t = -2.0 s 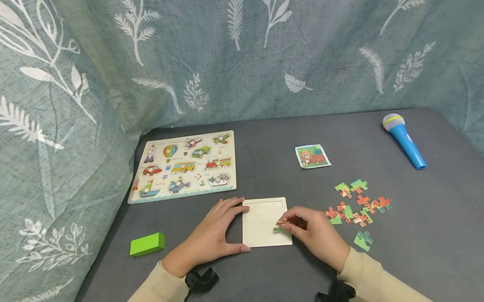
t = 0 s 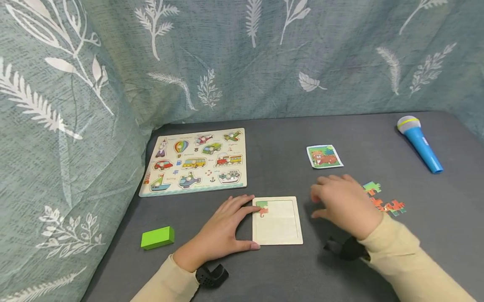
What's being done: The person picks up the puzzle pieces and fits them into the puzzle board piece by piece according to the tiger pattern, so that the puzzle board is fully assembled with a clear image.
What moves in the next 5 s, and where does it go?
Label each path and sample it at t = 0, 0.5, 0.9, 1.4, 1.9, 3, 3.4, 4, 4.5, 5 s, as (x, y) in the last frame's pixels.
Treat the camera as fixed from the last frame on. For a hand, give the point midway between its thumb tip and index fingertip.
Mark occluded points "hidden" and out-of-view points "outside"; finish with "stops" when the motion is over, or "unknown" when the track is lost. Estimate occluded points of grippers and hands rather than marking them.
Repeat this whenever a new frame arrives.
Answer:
green and orange corner puzzle piece: (345, 218) (345, 218) (343, 217) (342, 216) (301, 195) (289, 233) (290, 233) (290, 229) stops
light green corner puzzle piece: (357, 191) (357, 191) (357, 191) (357, 191) (357, 191) (357, 191) (357, 191) (355, 190) (345, 193) (338, 195)
right hand: (303, 213) (340, 214) (333, 216) (328, 218) (287, 195) (272, 227) (277, 229) (336, 193) (334, 190) (323, 192)

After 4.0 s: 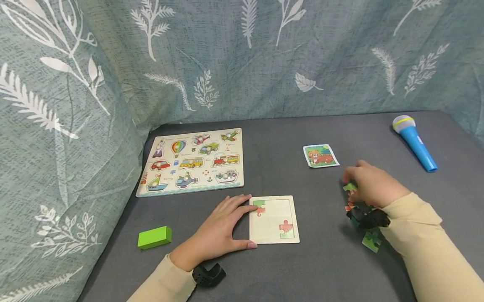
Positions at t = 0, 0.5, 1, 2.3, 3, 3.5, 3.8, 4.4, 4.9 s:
light green corner puzzle piece: (350, 188) (340, 192) (334, 193) (265, 228) (260, 230) stops
orange and green edge puzzle piece: (351, 208) (351, 208) (351, 208) (351, 208) (349, 207) (348, 207) (341, 203) (304, 194) (286, 198)
right hand: (332, 192) (330, 189) (319, 191) (264, 232) (298, 208) (332, 204) (326, 206) (290, 192) (277, 197)

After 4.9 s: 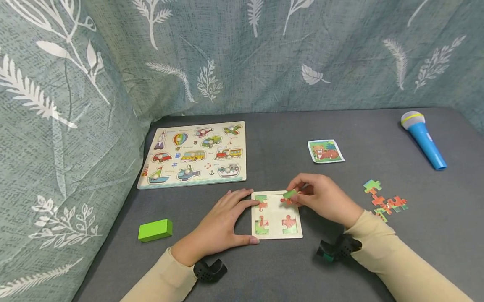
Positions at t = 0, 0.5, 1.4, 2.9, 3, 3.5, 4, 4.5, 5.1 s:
orange and green edge puzzle piece: (290, 196) (280, 215) (272, 225) (275, 228) stops
right hand: (280, 194) (262, 216) (260, 227) (279, 237) (279, 238) (279, 237) (278, 237) (274, 236) (277, 233)

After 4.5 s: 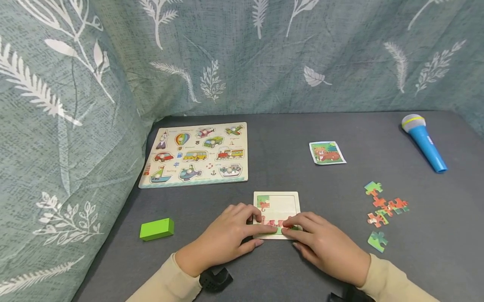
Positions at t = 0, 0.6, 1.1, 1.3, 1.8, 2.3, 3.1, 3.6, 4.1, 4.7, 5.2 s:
two-tone green corner puzzle piece: (377, 241) (377, 241) (377, 241) (377, 242) (347, 237) (286, 201) stops
green puzzle piece with orange tab: (374, 188) (374, 188) (374, 188) (374, 188) (374, 188) (374, 188) (374, 188) (374, 188) (367, 188) (361, 189) (308, 191)
right hand: (276, 235) (279, 233) (333, 232) (364, 239) (325, 232) (278, 198) (279, 199) (277, 207) unknown

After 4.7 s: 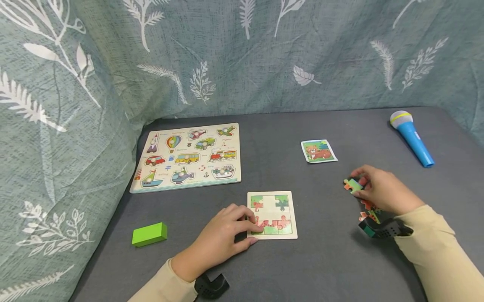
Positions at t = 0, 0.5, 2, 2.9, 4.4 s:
green puzzle piece with orange tab: (352, 185) (300, 189) (268, 201) stops
tiger face puzzle piece: (367, 216) (367, 216) (367, 216) (367, 216) (371, 226)
right hand: (338, 186) (288, 189) (259, 203) (263, 205) (353, 225)

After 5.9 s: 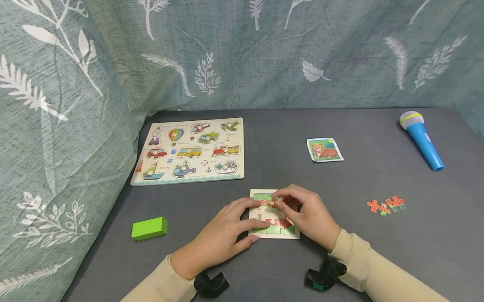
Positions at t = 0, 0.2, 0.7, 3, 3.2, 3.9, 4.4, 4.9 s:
tiger face puzzle piece: (275, 202) (269, 206) (263, 211) stops
orange and dark green puzzle piece: (396, 203) (396, 203) (396, 203) hidden (336, 178) (280, 202) (281, 201) (288, 197)
right hand: (264, 201) (266, 207) (258, 211) unknown

